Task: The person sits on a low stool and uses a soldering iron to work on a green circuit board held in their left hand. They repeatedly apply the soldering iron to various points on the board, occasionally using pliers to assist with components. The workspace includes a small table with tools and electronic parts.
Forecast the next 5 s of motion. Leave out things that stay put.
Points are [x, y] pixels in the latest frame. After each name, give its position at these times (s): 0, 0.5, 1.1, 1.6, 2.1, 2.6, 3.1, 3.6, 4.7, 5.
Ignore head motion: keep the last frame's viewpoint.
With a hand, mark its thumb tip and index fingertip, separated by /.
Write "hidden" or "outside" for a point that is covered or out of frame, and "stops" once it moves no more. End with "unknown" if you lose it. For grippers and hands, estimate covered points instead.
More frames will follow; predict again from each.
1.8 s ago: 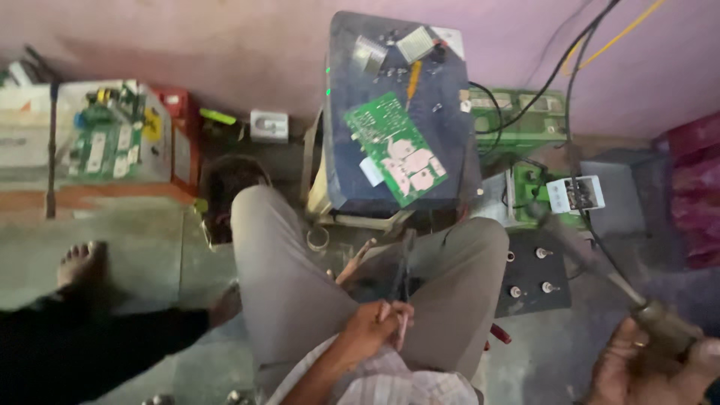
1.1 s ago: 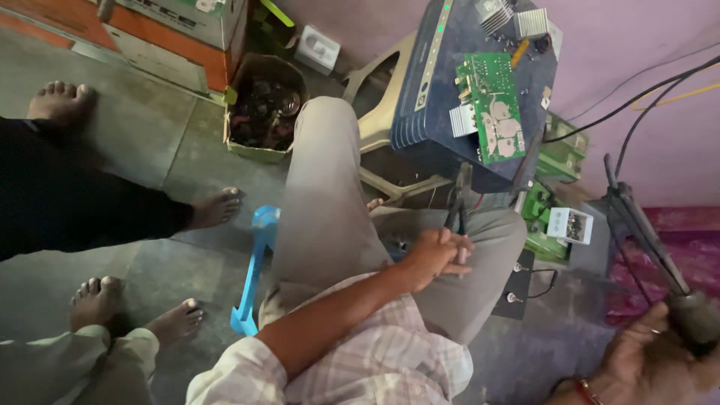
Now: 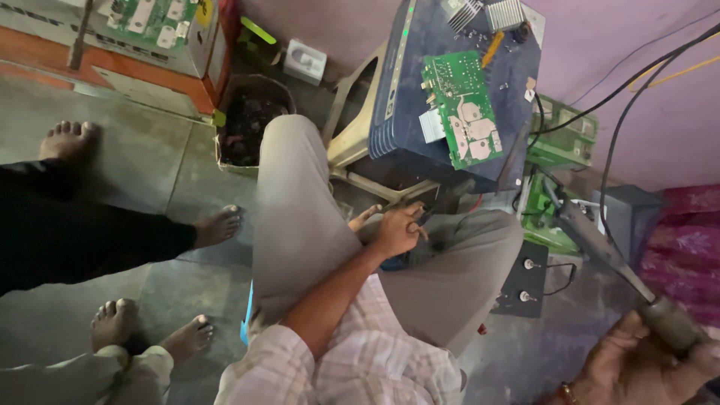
large soldering iron: [641, 288] [637, 289] [630, 289] [628, 292] [628, 293] [630, 295] [631, 295] [628, 295] [596, 259] [585, 246]
black-handled pliers: [423, 207] [418, 200] [418, 194] [418, 190] [419, 187] [418, 185] [419, 187] [424, 187] [414, 188] [415, 188]
left hand: [413, 229]/[426, 214] [395, 218]/[411, 218] [396, 209]/[411, 197] [396, 207]/[409, 206] [399, 205]/[407, 200] [395, 200]/[407, 191] [401, 201]/[407, 189] [403, 201]/[408, 192] [413, 194]/[407, 183] [411, 193]/[407, 184]
right hand: [699, 357]/[664, 343] [697, 349]/[669, 334] [693, 343]/[660, 341] [692, 349]/[667, 346] [693, 349]/[667, 346] [699, 347]/[671, 349] [699, 348]/[672, 347] [696, 346]/[665, 339] [654, 285]/[657, 286] [639, 270]/[659, 277]

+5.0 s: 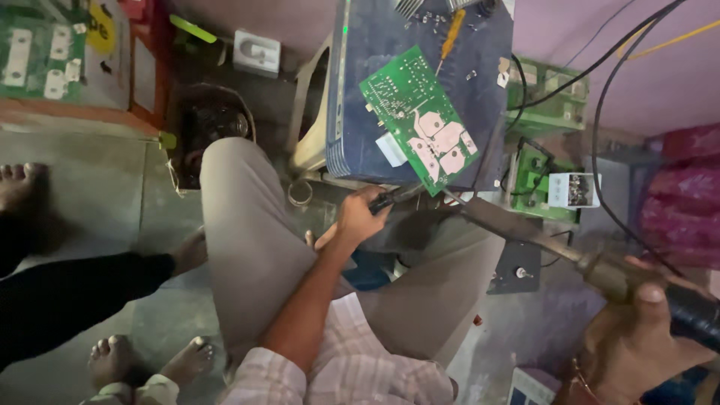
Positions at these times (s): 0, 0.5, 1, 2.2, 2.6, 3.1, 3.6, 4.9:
large soldering iron: [579, 260] [569, 267] [568, 276] [568, 277] [565, 268] [574, 255] [576, 233] [576, 215]
right hand: [642, 289]/[667, 293] [652, 302]/[635, 286] [628, 308]/[626, 296] [627, 307]/[619, 292] [630, 301]/[631, 293] [637, 291]/[652, 284] [637, 259]/[656, 252] [641, 230]/[653, 221]

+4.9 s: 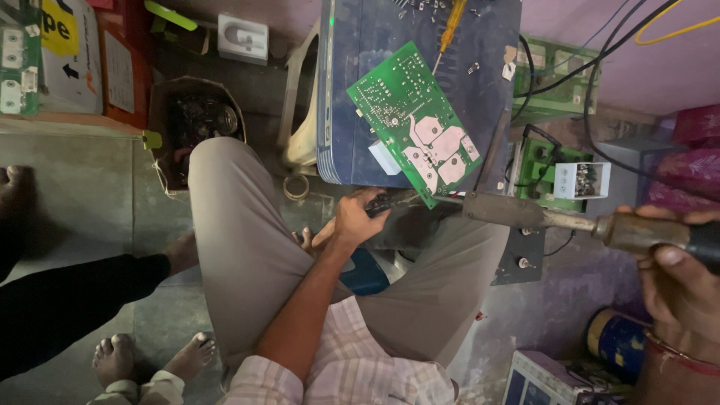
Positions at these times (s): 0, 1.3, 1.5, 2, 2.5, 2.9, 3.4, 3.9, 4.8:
right hand: [663, 246]/[677, 237] [662, 240]/[679, 230] [663, 240]/[681, 230] [663, 239]/[682, 227] [666, 240]/[684, 228] [668, 238]/[683, 227] [666, 234]/[676, 227] [669, 231]/[685, 220] [668, 229]/[684, 217]

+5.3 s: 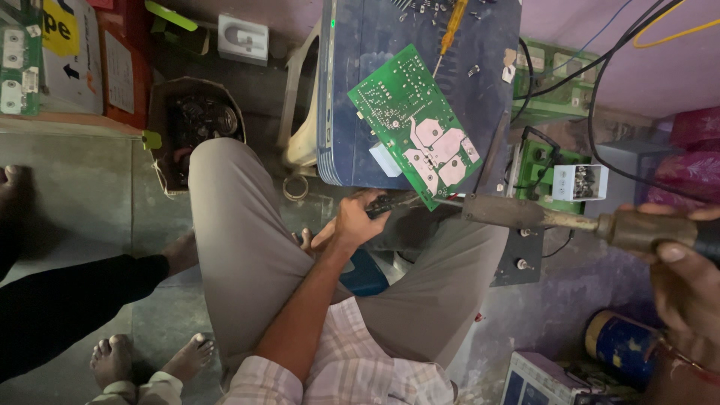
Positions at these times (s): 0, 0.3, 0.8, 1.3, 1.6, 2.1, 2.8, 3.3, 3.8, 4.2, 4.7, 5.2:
large soldering iron: [589, 224] [589, 225] [590, 225] [589, 226] [589, 225] [589, 225] [588, 226] [588, 226] [587, 226] [616, 252] [567, 297] [557, 300]
right hand: [663, 243]/[671, 236] [666, 240]/[681, 228] [664, 240]/[679, 231] [661, 240]/[672, 233] [664, 241]/[678, 230] [663, 240]/[679, 231] [662, 241]/[672, 232] [659, 242]/[670, 232] [667, 244]/[674, 238] [703, 301]/[688, 282] [625, 336]/[623, 325] [607, 340]/[611, 334]

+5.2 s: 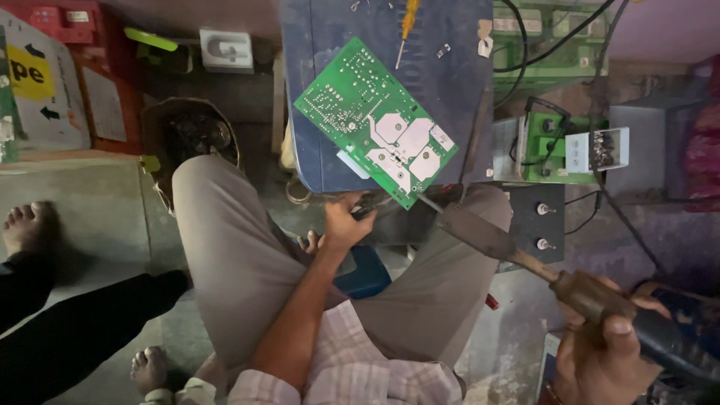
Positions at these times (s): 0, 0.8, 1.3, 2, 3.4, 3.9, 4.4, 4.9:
large soldering iron: [559, 280] [547, 285] [546, 285] [546, 286] [555, 278] stops
right hand: [614, 320]/[622, 313] [598, 326]/[626, 318] [596, 326]/[623, 320] [593, 324]/[620, 322] [633, 305]/[604, 288] [622, 310]/[608, 295] [634, 315]/[621, 300] [639, 315]/[626, 299]

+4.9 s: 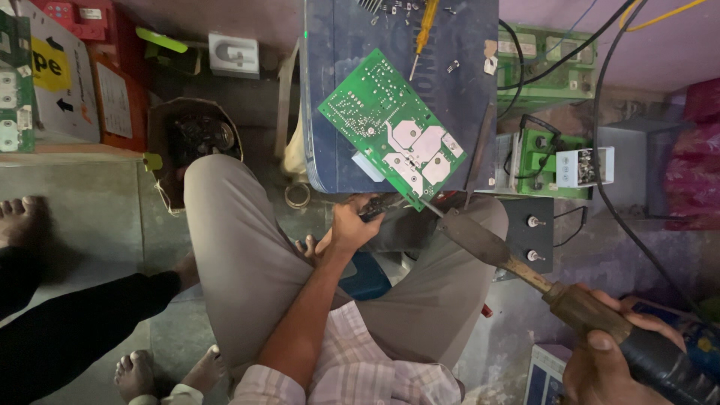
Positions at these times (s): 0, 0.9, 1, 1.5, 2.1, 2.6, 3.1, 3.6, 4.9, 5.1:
large soldering iron: [551, 290] [551, 291] [550, 291] [570, 296] [551, 291] [552, 287] [551, 287] stops
right hand: [631, 325]/[620, 309] [609, 328]/[624, 320] [613, 328]/[627, 317] [628, 337]/[635, 328] [614, 333]/[613, 312] [620, 323]/[608, 306] [626, 318]/[607, 302] [635, 325]/[610, 305] [598, 325]/[620, 324] [615, 325]/[614, 311]

